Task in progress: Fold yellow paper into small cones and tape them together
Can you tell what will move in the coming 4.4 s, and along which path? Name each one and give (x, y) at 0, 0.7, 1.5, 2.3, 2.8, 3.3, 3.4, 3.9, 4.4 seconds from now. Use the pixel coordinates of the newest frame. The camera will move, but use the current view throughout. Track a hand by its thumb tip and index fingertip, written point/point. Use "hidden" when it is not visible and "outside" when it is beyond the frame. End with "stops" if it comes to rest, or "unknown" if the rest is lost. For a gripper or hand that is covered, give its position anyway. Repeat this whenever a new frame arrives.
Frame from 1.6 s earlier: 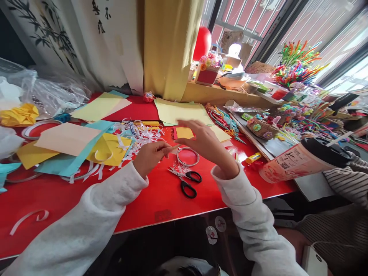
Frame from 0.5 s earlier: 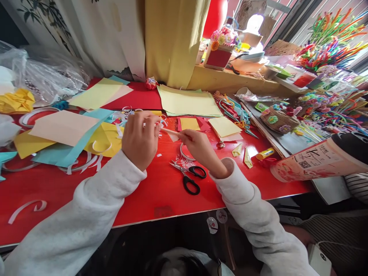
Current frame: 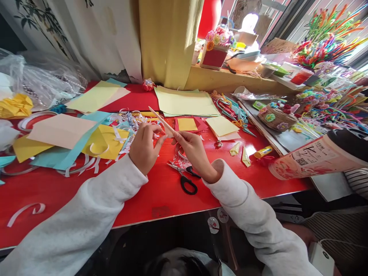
rolled pale pink paper stick: (166, 124) (167, 125) (166, 125) (165, 125) (163, 127) (166, 125) (167, 124) (166, 126) (166, 132)
left hand: (164, 136)/(163, 132) (165, 141)/(169, 137) (164, 138)/(167, 137) (167, 138)/(165, 138) (165, 136)/(167, 138) (160, 132)/(166, 136) (165, 135)/(168, 138) stops
right hand: (175, 132)/(171, 142) (175, 133)/(167, 136) (174, 134)/(166, 136) (175, 134)/(167, 137) (174, 135)/(168, 137) (176, 133)/(171, 139) (176, 133)/(171, 138) (177, 134)/(171, 135) (173, 137)/(168, 135)

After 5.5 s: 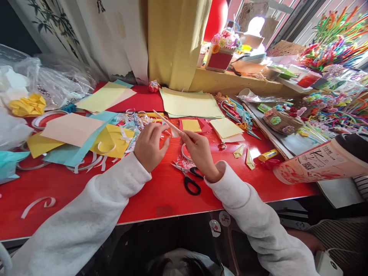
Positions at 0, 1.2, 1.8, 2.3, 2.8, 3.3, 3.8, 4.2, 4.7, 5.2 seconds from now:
rolled pale pink paper stick: (173, 127) (175, 129) (174, 129) (173, 132) (176, 131) (175, 128) (168, 135) (168, 136) (173, 138) (174, 139)
left hand: (167, 137)/(169, 130) (170, 142)/(173, 136) (172, 139)/(174, 137) (170, 136)/(172, 138) (170, 136)/(172, 138) (170, 135)/(170, 137) (173, 134)/(168, 135) (174, 136)/(169, 138) (172, 137)/(170, 137) (171, 139)/(173, 136)
right hand: (181, 132)/(180, 143) (183, 133)/(174, 138) (182, 136)/(174, 136) (181, 138)/(172, 139) (182, 137)/(173, 138) (182, 135)/(176, 138) (176, 140)/(170, 132) (173, 141)/(168, 146) (173, 139)/(172, 143) (172, 141)/(171, 143)

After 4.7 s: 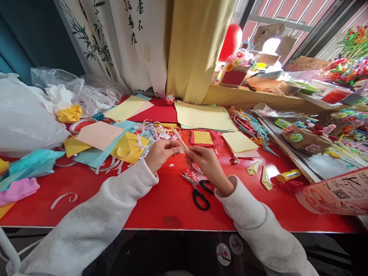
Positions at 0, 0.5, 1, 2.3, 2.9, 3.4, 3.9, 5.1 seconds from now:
left hand: (184, 148)/(182, 147) (183, 150)/(185, 147) (182, 150)/(181, 152) (181, 151)/(179, 153) (181, 152)/(181, 154) (181, 152)/(181, 154) (163, 140)/(159, 143) (178, 152)/(179, 153)
right hand: (186, 150)/(184, 154) (184, 152)/(183, 153) (187, 149)/(183, 149) (186, 153)/(182, 153) (185, 153)/(182, 154) (187, 151)/(182, 151) (186, 151)/(183, 155) (188, 157)/(189, 163)

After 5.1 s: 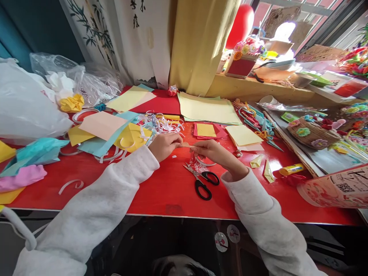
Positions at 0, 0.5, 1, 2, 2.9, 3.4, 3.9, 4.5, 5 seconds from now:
rolled pale pink paper stick: (187, 146) (185, 148) (186, 148) (187, 144) (181, 141) (184, 147) (186, 157) (188, 157) (188, 161)
left hand: (180, 144)/(182, 145) (185, 147)/(182, 148) (185, 148)/(181, 149) (189, 147)/(181, 148) (189, 137)/(177, 140) (184, 132)/(178, 137) (186, 136)/(178, 140) (182, 128)/(183, 138) (183, 138)/(177, 144)
right hand: (191, 148)/(191, 155) (192, 147)/(189, 152) (191, 146)/(186, 148) (192, 142)/(187, 141) (181, 149)/(180, 158) (184, 148)/(181, 152) (182, 149)/(180, 155) (184, 149)/(183, 157) (183, 151)/(182, 159)

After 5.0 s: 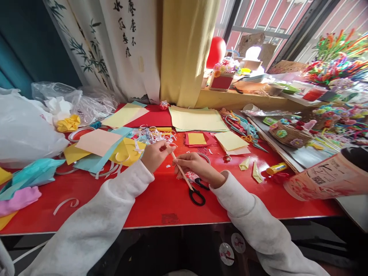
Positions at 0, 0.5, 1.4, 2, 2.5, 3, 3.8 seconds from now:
rolled pale pink paper stick: (180, 169) (257, 221) (234, 180) (223, 161) (205, 164) (202, 167) (197, 171)
small yellow paper cone: (256, 173) (256, 173) (267, 170) (204, 159) (194, 149) (194, 151) (190, 152)
left hand: (175, 148)/(169, 154) (209, 156)/(210, 159) (274, 184)/(267, 177) (208, 162)/(208, 162) (196, 151)/(198, 152) (198, 154)/(200, 155) (201, 160)/(197, 158)
right hand: (174, 160)/(174, 167) (255, 209)/(243, 210) unknown

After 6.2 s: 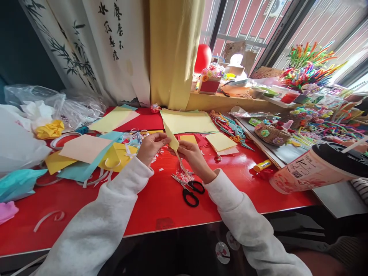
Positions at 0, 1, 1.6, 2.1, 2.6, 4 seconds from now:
rolled pale pink paper stick: (182, 165) (181, 166) (182, 167) (181, 171) (182, 176) (179, 176)
small yellow paper cone: (171, 138) (169, 140) (170, 141) (169, 147) (168, 151) (169, 144)
left hand: (174, 139)/(171, 138) (172, 139)/(166, 141) (172, 138)/(168, 135) (171, 137)/(169, 136) (170, 137)/(169, 142) (176, 143)/(168, 149)
right hand: (176, 145)/(172, 143) (176, 147)/(170, 144) (173, 147)/(171, 147) (169, 150)/(168, 154) (168, 151)/(167, 158) (175, 145)/(172, 157)

